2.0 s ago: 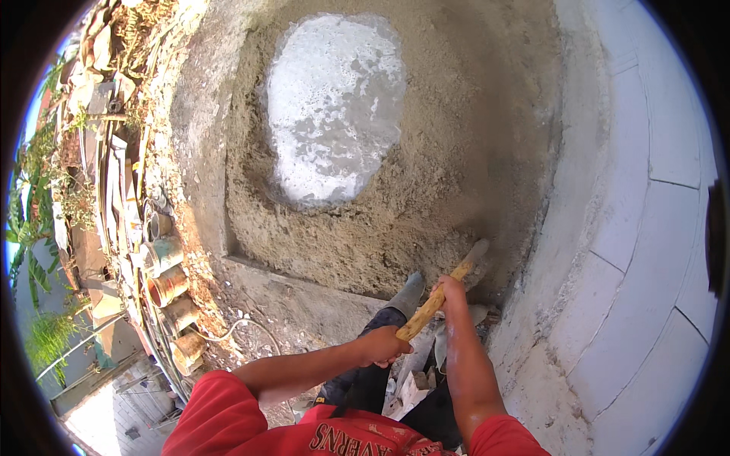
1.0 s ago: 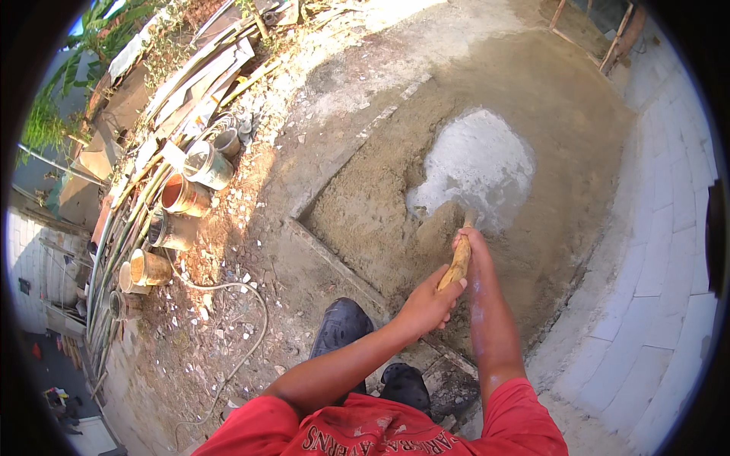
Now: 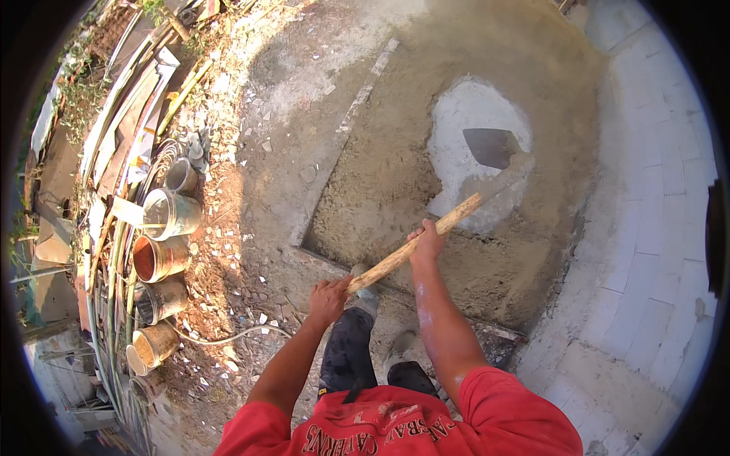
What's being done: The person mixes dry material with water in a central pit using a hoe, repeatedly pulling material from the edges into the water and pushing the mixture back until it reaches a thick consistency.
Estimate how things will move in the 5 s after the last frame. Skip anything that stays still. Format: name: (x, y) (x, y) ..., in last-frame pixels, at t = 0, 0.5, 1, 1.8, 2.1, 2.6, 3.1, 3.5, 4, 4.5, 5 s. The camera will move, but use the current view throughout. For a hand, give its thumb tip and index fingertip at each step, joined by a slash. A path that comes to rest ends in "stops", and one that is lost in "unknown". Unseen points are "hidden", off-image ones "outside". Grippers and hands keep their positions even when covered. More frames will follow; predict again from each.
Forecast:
hoe with wooden handle: (447, 221) (485, 370) (451, 426) (572, 293) (563, 272) (537, 275) (538, 270) (528, 291) (562, 298) (555, 305) (536, 331)
left hand: (354, 304)/(352, 279) (358, 379)/(347, 358) (375, 368)/(373, 354) (562, 343)/(556, 343) (565, 296)/(562, 297) (532, 304)/(529, 305) (537, 290)/(534, 288) (483, 351)/(474, 341) (555, 340)/(552, 338) (550, 355)/(548, 352) (538, 376)/(534, 375)
right hand: (425, 221)/(428, 226) (475, 381)/(478, 381) (437, 436)/(435, 439) (565, 292)/(565, 294) (565, 255)/(568, 256) (533, 267)/(534, 268) (532, 259)/(531, 260) (526, 291)/(523, 295) (558, 292)/(557, 293) (551, 304)/(551, 304) (529, 332)/(528, 335)

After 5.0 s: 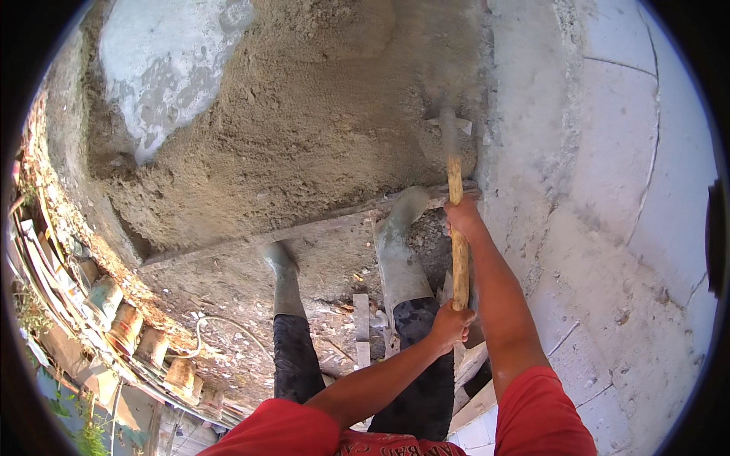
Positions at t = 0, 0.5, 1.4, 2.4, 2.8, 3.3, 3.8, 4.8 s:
hoe with wooden handle: (456, 199) (342, 198) (434, 144) (266, 165) (431, 192) (413, 192) (352, 234) (416, 212)
left hand: (474, 312)/(469, 308) (311, 284)/(307, 280) (392, 251)/(384, 250) (206, 361)/(201, 330) (359, 283)/(359, 270) (323, 252)/(327, 239) (265, 301)/(266, 288) (337, 292)/(332, 276)
right hand: (444, 204)/(451, 203) (355, 161)/(355, 165) (423, 127)/(423, 134) (222, 191)/(243, 182) (412, 194)/(421, 198) (399, 187)/(402, 195) (352, 214)/(349, 222) (408, 196)/(409, 201)

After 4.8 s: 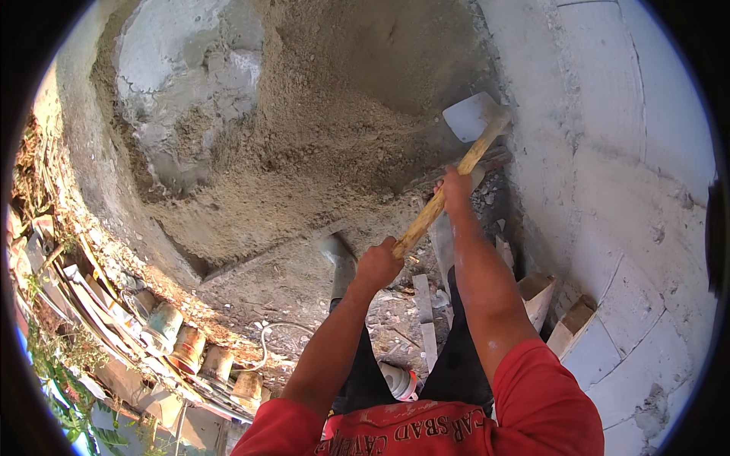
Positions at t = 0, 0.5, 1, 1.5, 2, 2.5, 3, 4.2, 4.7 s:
hoe with wooden handle: (454, 179) (379, 227) (239, 233) (379, 316) (432, 258) (431, 123) (365, 142) (371, 23) (250, 157)
left hand: (398, 261)/(391, 248) (332, 306)/(325, 301) (139, 352)/(132, 333) (290, 391)/(278, 381) (364, 360)/(352, 340) (425, 234)/(415, 226) (316, 212)/(312, 201) (364, 89)/(355, 95) (256, 330)/(239, 305)
right hand: (445, 168)/(447, 173) (373, 213)/(373, 217) (232, 215)/(237, 218) (352, 308)/(363, 305) (437, 209)/(438, 214) (414, 135)/(424, 138) (363, 129)/(367, 131) (367, 26)/(372, 29) (255, 128)/(264, 138)

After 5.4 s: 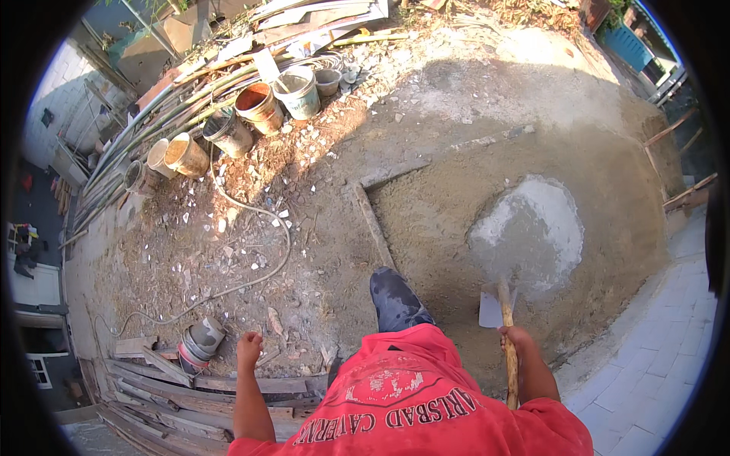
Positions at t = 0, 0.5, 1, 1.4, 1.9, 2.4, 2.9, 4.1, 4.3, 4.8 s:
hoe with wooden handle: (510, 336) (414, 259) (417, 203) (368, 212) (370, 170) (488, 105) (445, 62) (410, 53) (450, 77) (547, 79)
left hand: (263, 335)/(261, 336) (322, 230)/(323, 232) (254, 177)/(254, 182) (310, 69)/(309, 71) (382, 58)/(383, 63) (445, 45)/(442, 49) (517, 80)/(516, 83) (492, 54)/(492, 57) (512, 60)/(510, 65) (555, 90)/(551, 89)
right hand: (498, 328)/(501, 332) (399, 266)/(408, 271) (405, 208)/(413, 217) (352, 200)/(352, 207) (367, 152)/(366, 160) (486, 93)/(486, 100) (464, 67)/(462, 78) (412, 44)/(408, 49) (446, 68)/(439, 72) (538, 62)/(537, 72)

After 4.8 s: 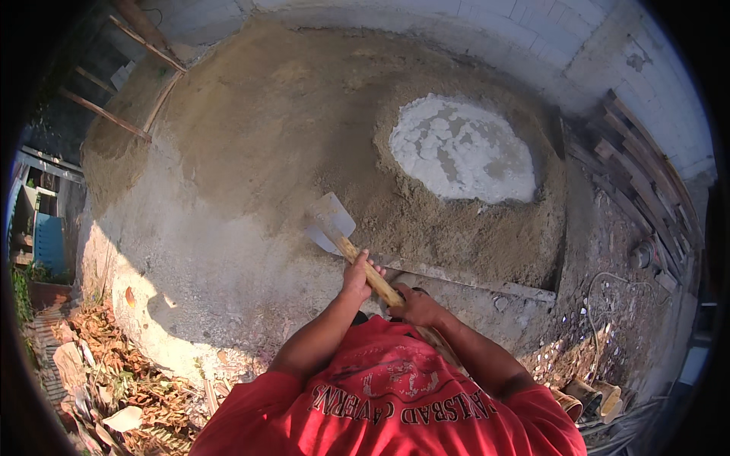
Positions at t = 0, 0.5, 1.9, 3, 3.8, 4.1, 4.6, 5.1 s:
hoe with wooden handle: (374, 277) (318, 234) (428, 186) (383, 218) (333, 219) (365, 232) (441, 207) (465, 213)
left hand: (363, 252)/(366, 259) (306, 213)/(305, 216) (441, 183)/(440, 191) (381, 220)/(381, 222) (346, 219)/(344, 223) (371, 233)/(372, 235) (457, 205)/(457, 208) (502, 234)/(489, 238)
right hand: (391, 312)/(395, 297) (348, 263)/(351, 264) (486, 214)/(493, 217) (429, 229)/(432, 224) (364, 256)/(369, 253) (401, 248)/(402, 245) (497, 216)/(498, 211) (514, 294)/(516, 286)

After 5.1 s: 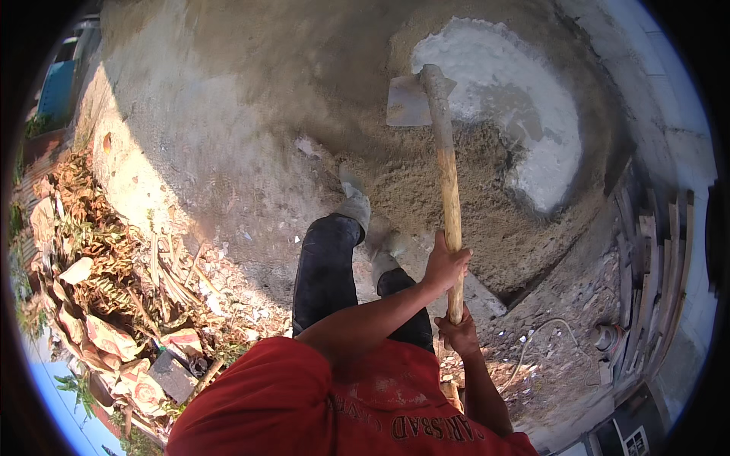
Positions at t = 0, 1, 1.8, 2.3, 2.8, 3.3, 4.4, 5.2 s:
hoe with wooden handle: (448, 188) (376, 122) (318, 111) (381, 147) (463, 158) (293, 190) (223, 167) (237, 134)
left hand: (471, 249)/(454, 241) (390, 123)/(388, 125) (334, 113)/(333, 117) (396, 148)/(394, 150) (506, 199)/(490, 197) (309, 194)/(305, 193) (217, 194)/(217, 194) (214, 163)/(217, 152)
right hand: (439, 319)/(448, 311) (382, 161)/(390, 167) (335, 158)/(346, 152) (422, 185)/(428, 177) (505, 285)/(512, 265) (440, 314)/(443, 308) (420, 311)/(419, 313) (338, 297)/(332, 286)

